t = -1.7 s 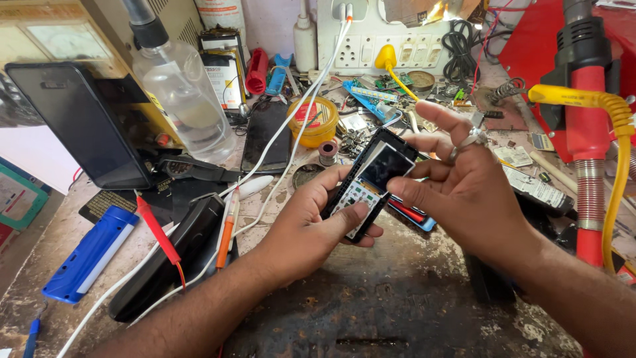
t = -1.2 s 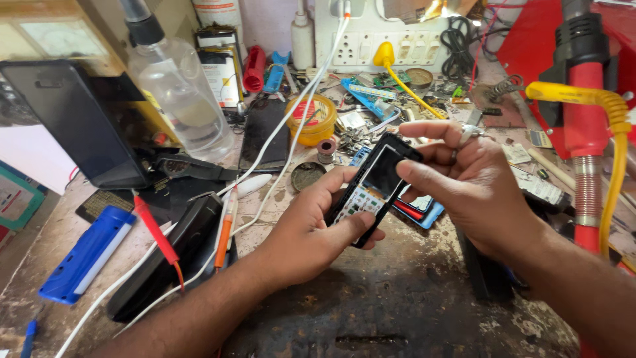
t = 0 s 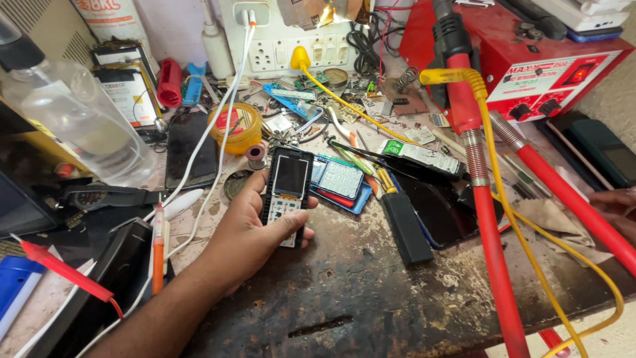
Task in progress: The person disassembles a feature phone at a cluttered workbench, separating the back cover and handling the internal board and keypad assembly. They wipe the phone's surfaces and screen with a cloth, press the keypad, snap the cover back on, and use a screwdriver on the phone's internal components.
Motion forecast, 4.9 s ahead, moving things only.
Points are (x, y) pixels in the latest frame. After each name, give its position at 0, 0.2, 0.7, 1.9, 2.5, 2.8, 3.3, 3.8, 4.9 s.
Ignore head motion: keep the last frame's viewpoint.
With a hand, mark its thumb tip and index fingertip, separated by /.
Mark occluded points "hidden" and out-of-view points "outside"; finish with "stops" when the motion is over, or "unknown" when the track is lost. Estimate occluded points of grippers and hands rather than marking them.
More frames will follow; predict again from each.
black feature phone with exposed keypad board: (287, 196) (286, 197) (274, 191) (280, 184) (284, 192) stops
small pale pink wiping cloth: (586, 189) (611, 179) (520, 166) (263, 153) (261, 162) (250, 169) (260, 163) (265, 155) (262, 161)
left hand: (304, 212)/(301, 181) (300, 212)/(295, 181) (287, 203)/(279, 159) (266, 174)/(286, 164) (271, 177)/(292, 167) (255, 167)/(288, 175) (254, 168)/(285, 172) (268, 188)/(285, 162) (267, 184)/(283, 161)
right hand: (570, 222)/(574, 225) (569, 198)/(573, 201) (468, 112)/(471, 116) (315, 169)/(287, 156) (304, 176)/(290, 165) (307, 191)/(272, 178) (299, 183)/(281, 174) (309, 177)/(281, 166) (306, 176)/(281, 165)

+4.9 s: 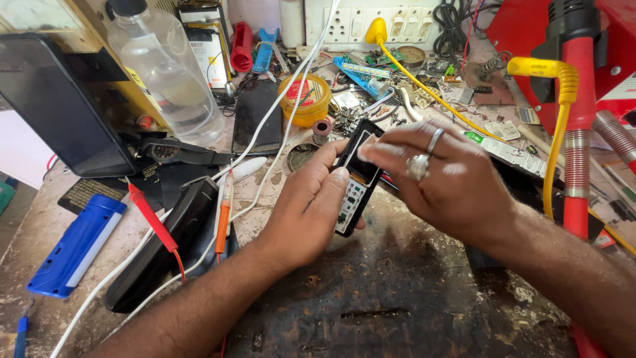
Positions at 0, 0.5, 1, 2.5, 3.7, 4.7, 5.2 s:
black feature phone with exposed keypad board: (356, 178) (355, 174) (362, 178) (349, 160) (359, 169) stops
small pale pink wiping cloth: (368, 149) (370, 146) (363, 157) (378, 157) (369, 159) (390, 141) (369, 167)
left hand: (344, 170)/(361, 147) (342, 167)/(363, 145) (349, 171)/(367, 148) (331, 155)/(348, 128) (348, 170)/(364, 140) (349, 173)/(367, 145) (346, 170)/(364, 140)
right hand: (386, 168)/(362, 153) (392, 163)/(365, 151) (384, 175)/(360, 162) (398, 171)/(377, 161) (390, 175)/(363, 164) (401, 154)/(380, 139) (392, 186)/(365, 173)

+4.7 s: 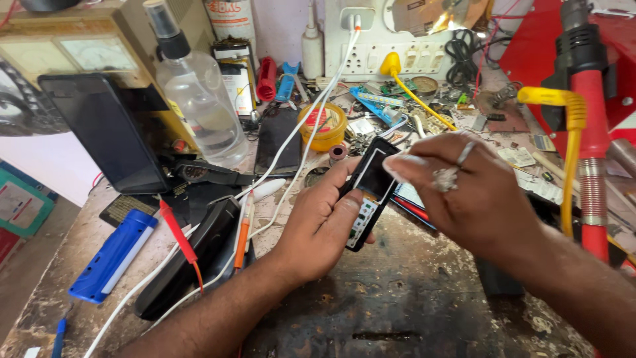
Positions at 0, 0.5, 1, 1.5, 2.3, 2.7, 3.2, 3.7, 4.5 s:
black feature phone with exposed keypad board: (368, 194) (369, 192) (374, 199) (373, 198) (372, 189) (370, 193) (364, 182) (363, 177) (370, 186)
small pale pink wiping cloth: (397, 166) (377, 190) (373, 185) (375, 186) (380, 188) (394, 172) (384, 208) (451, 152) (390, 178)
left hand: (358, 195)/(376, 169) (356, 192)/(373, 164) (362, 197)/(382, 170) (361, 196)/(377, 167) (356, 190)/(373, 156) (358, 193)/(375, 162) (348, 182)/(366, 150) (363, 186)/(367, 146) (371, 200)/(371, 153)
right hand: (408, 178)/(387, 164) (400, 209)/(374, 195) (393, 203)/(369, 189) (389, 207)/(372, 191) (411, 209)/(379, 193) (411, 186)/(386, 169) (405, 216)/(379, 209) (450, 140)/(442, 119) (417, 200)/(393, 176)

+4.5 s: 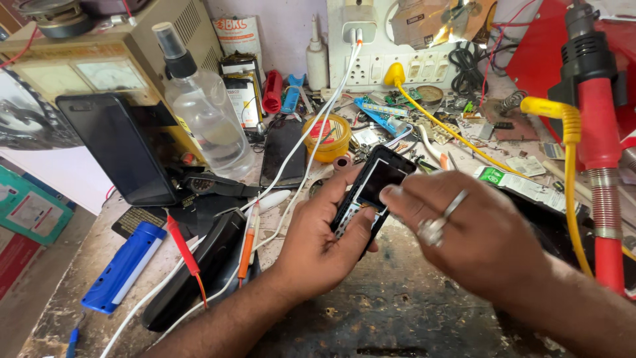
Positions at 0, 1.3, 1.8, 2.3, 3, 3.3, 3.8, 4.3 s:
small pale pink wiping cloth: (390, 193) (438, 163) (396, 176) (392, 183) (396, 174) (393, 180) (389, 178) (396, 195)
left hand: (371, 215)/(371, 167) (371, 210)/(375, 169) (369, 213)/(372, 170) (365, 210)/(375, 171) (369, 214)/(379, 175) (367, 212)/(376, 172) (373, 220)/(381, 175) (350, 199)/(369, 167)
right hand: (417, 215)/(392, 192) (445, 170)/(440, 154) (429, 217)/(394, 186) (422, 222)/(386, 192) (427, 219)/(396, 180) (422, 214)/(391, 186) (413, 204)/(387, 183) (428, 213)/(398, 201)

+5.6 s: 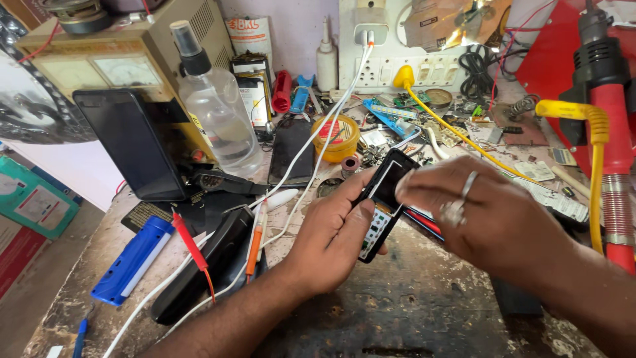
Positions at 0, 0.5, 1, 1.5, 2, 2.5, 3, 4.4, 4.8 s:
black feature phone with exposed keypad board: (381, 205) (384, 208) (378, 195) (383, 203) (383, 205) (386, 212) (387, 211) (382, 206) (372, 189)
small pale pink wiping cloth: (404, 185) (395, 195) (438, 159) (403, 190) (400, 192) (403, 191) (396, 201) (397, 198) (417, 176)
left hand: (371, 205)/(390, 173) (371, 207)/(392, 174) (365, 199)/(378, 160) (380, 214)/(388, 169) (379, 215)/(387, 167) (389, 223)/(398, 177) (387, 219)/(397, 176) (378, 212)/(391, 173) (369, 198)/(378, 157)
right hand: (442, 215)/(400, 199) (436, 230)/(394, 212) (461, 174)/(447, 165) (438, 232)/(403, 197) (442, 237)/(403, 202) (435, 231)/(402, 202) (435, 237)/(396, 214) (440, 233)/(395, 210) (448, 197)/(423, 184)

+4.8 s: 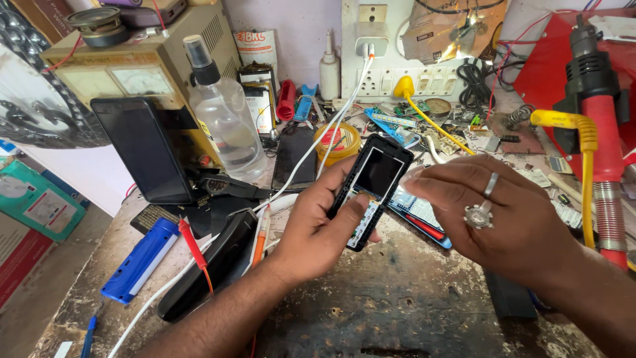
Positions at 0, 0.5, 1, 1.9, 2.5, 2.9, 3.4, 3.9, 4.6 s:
black feature phone with exposed keypad board: (369, 192) (378, 205) (359, 182) (352, 178) (361, 183) stops
small pale pink wiping cloth: (410, 180) (392, 196) (441, 176) (421, 234) (420, 213) (445, 203) (423, 209) (408, 219) (446, 230)
left hand: (365, 201)/(374, 163) (376, 214)/(387, 173) (354, 190)/(359, 151) (349, 186)/(352, 145) (356, 190)/(360, 149) (358, 193)/(363, 151) (355, 189)/(360, 146) stops
right hand: (439, 200)/(415, 187) (423, 232)/(391, 197) (436, 183)/(448, 171) (437, 193)/(436, 207) (448, 165)/(436, 181) (454, 165)/(439, 164) (446, 166)/(435, 176) (428, 202)/(420, 201) (451, 183)/(428, 192)

